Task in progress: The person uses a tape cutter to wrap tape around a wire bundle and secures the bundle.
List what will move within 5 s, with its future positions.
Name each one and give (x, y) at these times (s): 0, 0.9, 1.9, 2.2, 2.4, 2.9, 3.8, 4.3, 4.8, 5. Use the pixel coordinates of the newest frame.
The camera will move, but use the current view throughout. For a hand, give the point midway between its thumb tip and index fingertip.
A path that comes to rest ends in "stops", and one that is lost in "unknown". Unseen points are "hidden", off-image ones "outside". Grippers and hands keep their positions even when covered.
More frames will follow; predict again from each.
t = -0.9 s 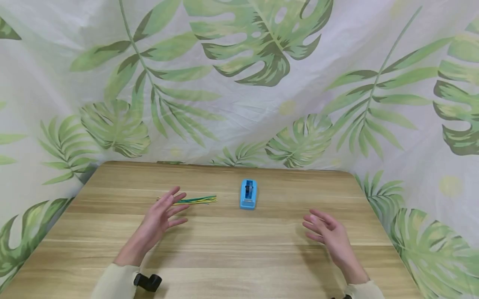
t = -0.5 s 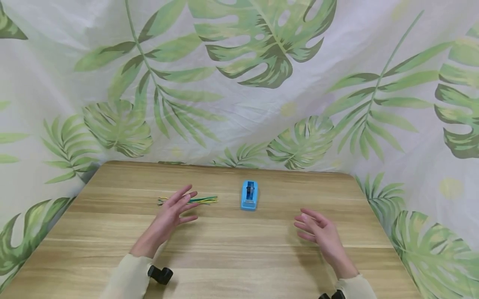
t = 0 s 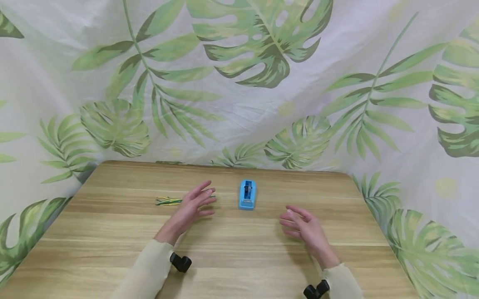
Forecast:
left hand: (203, 185) (226, 182) (234, 182) (234, 182) (235, 184) (236, 187) stops
right hand: (278, 208) (260, 200) (255, 196) (254, 194) (251, 194) (246, 196) (242, 198) stops

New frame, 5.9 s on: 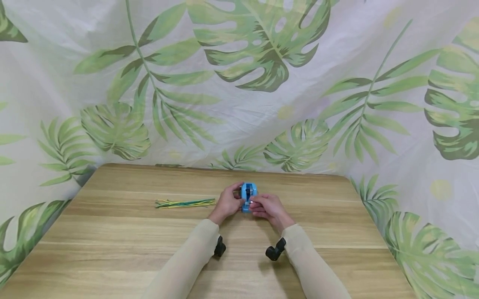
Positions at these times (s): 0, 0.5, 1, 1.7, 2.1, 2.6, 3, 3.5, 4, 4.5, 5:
right hand: (241, 198) (241, 200) (242, 202) (241, 204) (242, 206) (242, 206) (242, 208) (242, 209) (242, 210) stops

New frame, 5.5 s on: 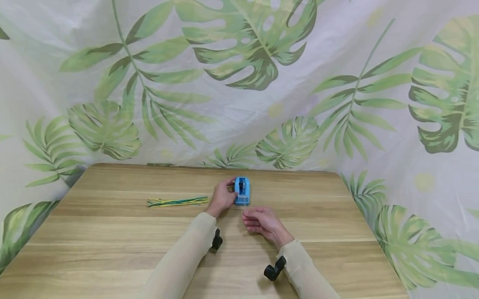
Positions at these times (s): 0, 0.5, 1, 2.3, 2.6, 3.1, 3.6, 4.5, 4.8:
right hand: (234, 212) (235, 213) (234, 213) (235, 217) (236, 218) (235, 219) (237, 221) stops

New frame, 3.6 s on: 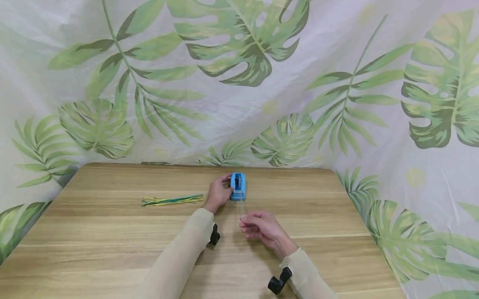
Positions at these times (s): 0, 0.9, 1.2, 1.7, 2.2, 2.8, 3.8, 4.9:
left hand: (224, 180) (224, 179) (224, 179) (224, 178) (225, 178) (224, 178) (177, 186) (160, 204)
right hand: (232, 219) (231, 219) (232, 221) (231, 224) (231, 228) (233, 227) (233, 230) (230, 231)

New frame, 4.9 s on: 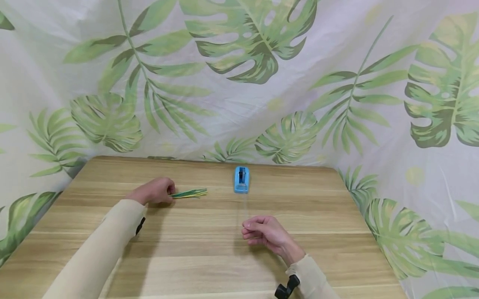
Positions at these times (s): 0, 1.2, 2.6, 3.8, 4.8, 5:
green and yellow wire bundle: (178, 195) (178, 194) (191, 199) (244, 214) (251, 214) (251, 214)
left hand: (166, 197) (168, 198) (180, 202) (230, 215) (237, 218) (237, 217)

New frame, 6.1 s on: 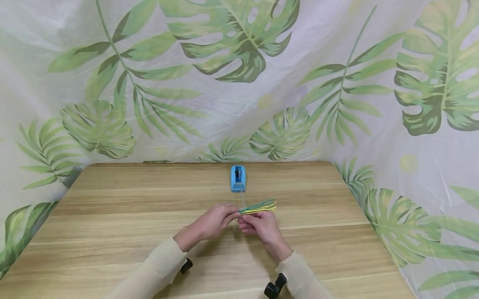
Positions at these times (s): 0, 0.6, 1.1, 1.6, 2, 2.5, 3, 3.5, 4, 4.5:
left hand: (232, 215) (233, 217) (232, 217) (230, 216) (229, 215) (227, 216) (228, 217) (226, 217) (216, 201) (215, 200)
right hand: (232, 214) (234, 216) (236, 216) (240, 217) (249, 204) (242, 211) stops

